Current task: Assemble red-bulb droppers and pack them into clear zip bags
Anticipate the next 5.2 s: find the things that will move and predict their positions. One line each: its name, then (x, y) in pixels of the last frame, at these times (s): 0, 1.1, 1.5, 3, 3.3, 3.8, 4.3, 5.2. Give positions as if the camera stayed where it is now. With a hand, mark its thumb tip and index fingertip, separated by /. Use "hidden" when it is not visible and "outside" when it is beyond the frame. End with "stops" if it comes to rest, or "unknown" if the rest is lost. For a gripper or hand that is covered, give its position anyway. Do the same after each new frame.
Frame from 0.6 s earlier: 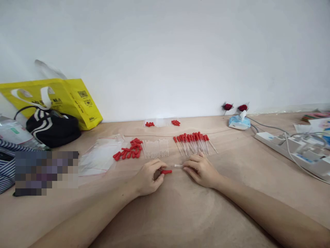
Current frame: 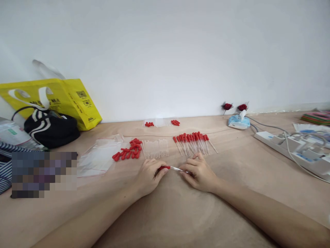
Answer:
red rubber bulb: (165, 167) (164, 170) (166, 172) (179, 139) hidden hidden hidden hidden
clear glass dropper tube: (178, 169) (175, 170) (176, 172) (181, 144) hidden hidden hidden hidden
red rubber bulb: hidden hidden hidden hidden hidden (134, 144) (150, 151) (163, 163)
clear glass dropper tube: hidden hidden hidden hidden hidden hidden (172, 143) (172, 164)
left hand: (167, 169)/(168, 170) (166, 170)/(167, 173) (169, 174)/(169, 175) (157, 166)/(156, 160) (160, 167)/(156, 157) (133, 146)/(135, 145) (150, 153)/(151, 153) (165, 165)/(166, 167)
right hand: (183, 172)/(179, 172) (185, 170)/(178, 172) (181, 174)/(179, 176) (178, 143)/(180, 143) (175, 142)/(179, 141) (168, 145)/(170, 147) (175, 148)/(177, 149) (177, 169)/(173, 169)

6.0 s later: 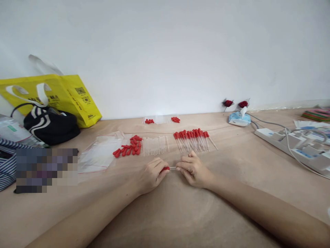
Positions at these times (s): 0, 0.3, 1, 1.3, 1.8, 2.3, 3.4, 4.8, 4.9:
red rubber bulb: (166, 168) (166, 169) (169, 144) (173, 134) (170, 136) stops
clear glass dropper tube: (175, 168) (174, 169) (177, 151) (174, 142) hidden hidden (175, 145) stops
red rubber bulb: hidden hidden hidden hidden (128, 145) (140, 141) (162, 161) (165, 166) (164, 162)
clear glass dropper tube: hidden hidden hidden hidden hidden (167, 137) (174, 160) (174, 167) (175, 164)
left hand: (168, 169)/(169, 173) (168, 170)/(169, 174) (154, 152)/(154, 145) (132, 141)/(133, 141) (135, 145)/(135, 148) (143, 141)/(146, 142) (166, 162)/(169, 162) (168, 167)/(170, 166) (165, 164)/(167, 158)
right hand: (179, 169)/(176, 171) (176, 169)/(176, 174) (179, 156)/(176, 151) (175, 142)/(175, 141) (168, 142)/(170, 144) (170, 141)/(171, 142) (182, 166)/(176, 165) (177, 169)/(177, 169) (178, 165)/(179, 167)

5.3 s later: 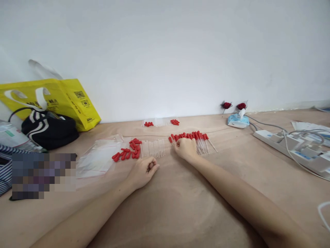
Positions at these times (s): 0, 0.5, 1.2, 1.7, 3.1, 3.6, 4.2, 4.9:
red rubber bulb: hidden hidden (119, 149) (142, 144) (164, 160) (163, 163) (162, 166) (165, 170)
clear glass dropper tube: hidden hidden hidden (174, 142) (176, 161) (174, 165) (173, 165) (175, 170)
left hand: (158, 165)/(155, 169) (158, 165)/(154, 168) (125, 147)/(125, 148) (139, 145)/(144, 144) (166, 163)/(167, 157) (165, 164)/(168, 166) (167, 167)/(167, 170) (170, 170)/(170, 173)
right hand: (176, 143)/(178, 148) (171, 145)/(176, 143) (163, 146)/(166, 147) (178, 147)/(177, 146) (184, 166)/(182, 167) (182, 168)/(178, 170) (186, 167)/(178, 167) (179, 169)/(178, 174)

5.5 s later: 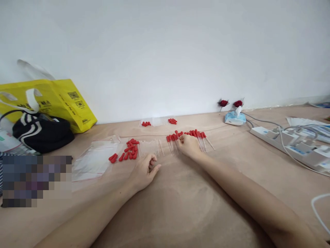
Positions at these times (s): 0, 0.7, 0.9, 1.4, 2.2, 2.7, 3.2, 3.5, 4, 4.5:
red rubber bulb: hidden hidden (113, 146) (116, 150) (163, 164) (162, 162) (164, 167) (165, 172) (164, 168) (177, 135)
clear glass dropper tube: hidden hidden (160, 143) (176, 148) (177, 160) (175, 163) (173, 167) (174, 171) (172, 168) (180, 142)
left hand: (158, 165)/(155, 162) (142, 150)/(140, 153) (120, 149)/(117, 150) (126, 153)/(122, 157) (165, 166)/(167, 165) (166, 165)/(167, 164) (166, 169)/(167, 171) (168, 172)/(169, 173) (167, 170)/(169, 170) (156, 162)/(154, 165)
right hand: (180, 140)/(180, 143) (162, 146)/(166, 147) (162, 146)/(164, 148) (177, 149)/(180, 151) (184, 162)/(181, 163) (180, 166)/(178, 168) (181, 167)/(177, 170) (179, 170)/(177, 173) (176, 170)/(175, 171) (180, 143)/(179, 139)

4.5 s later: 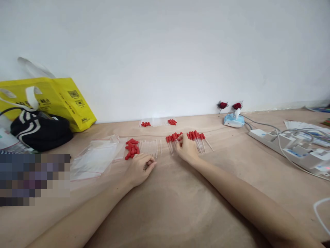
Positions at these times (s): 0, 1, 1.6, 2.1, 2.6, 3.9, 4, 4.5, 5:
red rubber bulb: hidden hidden hidden (165, 164) (182, 165) (156, 168) (157, 166) (160, 163) (161, 170)
clear glass dropper tube: hidden (161, 144) (168, 149) (180, 154) hidden (174, 164) (174, 164) (171, 164) (169, 169)
pile of red rubber bulbs: (132, 148) (133, 150) (142, 152) (148, 152) stops
left hand: (155, 163)/(153, 165) (135, 137)/(136, 141) (146, 140)/(147, 145) (148, 139)/(149, 141) (185, 171)/(174, 164) (157, 169)/(162, 168) (158, 168)/(162, 166) (161, 165)/(163, 165) (162, 169)/(164, 171)
right hand: (180, 144)/(178, 140) (161, 145)/(166, 150) (171, 153)/(175, 156) (182, 157)/(185, 160) (184, 158)/(187, 162) (180, 166)/(179, 168) (179, 167)/(178, 168) (177, 167)/(175, 168) (177, 169)/(173, 173)

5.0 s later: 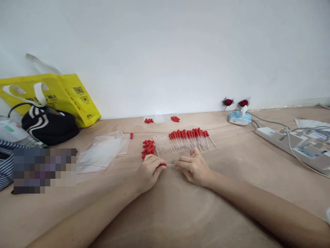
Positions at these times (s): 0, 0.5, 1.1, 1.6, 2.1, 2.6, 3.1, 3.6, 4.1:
red rubber bulb: (163, 165) (164, 167) (165, 168) (185, 130) (187, 132) hidden hidden hidden hidden
clear glass dropper tube: (172, 165) (172, 167) (172, 167) (189, 138) hidden hidden hidden hidden hidden
red rubber bulb: (131, 136) (131, 136) (131, 136) (131, 136) (131, 136) (133, 131) (134, 127) (155, 166) (158, 164)
clear glass dropper tube: hidden hidden hidden hidden (157, 156) (156, 153) (159, 149) (178, 161) (174, 162)
left hand: (165, 165)/(166, 167) (167, 167)/(168, 170) (167, 168)/(168, 170) (159, 157)/(156, 149) (154, 154)/(150, 150) (136, 137)/(132, 132) (134, 130)/(134, 124) (156, 169)/(157, 169) (162, 165)/(165, 163)
right hand: (179, 166)/(175, 169) (176, 167)/(175, 170) (175, 166)/(176, 170) (189, 141)/(188, 142) (189, 136)/(191, 137) (156, 156)/(162, 158) (165, 155)/(163, 156) (188, 162)/(191, 164) (178, 161)/(181, 162)

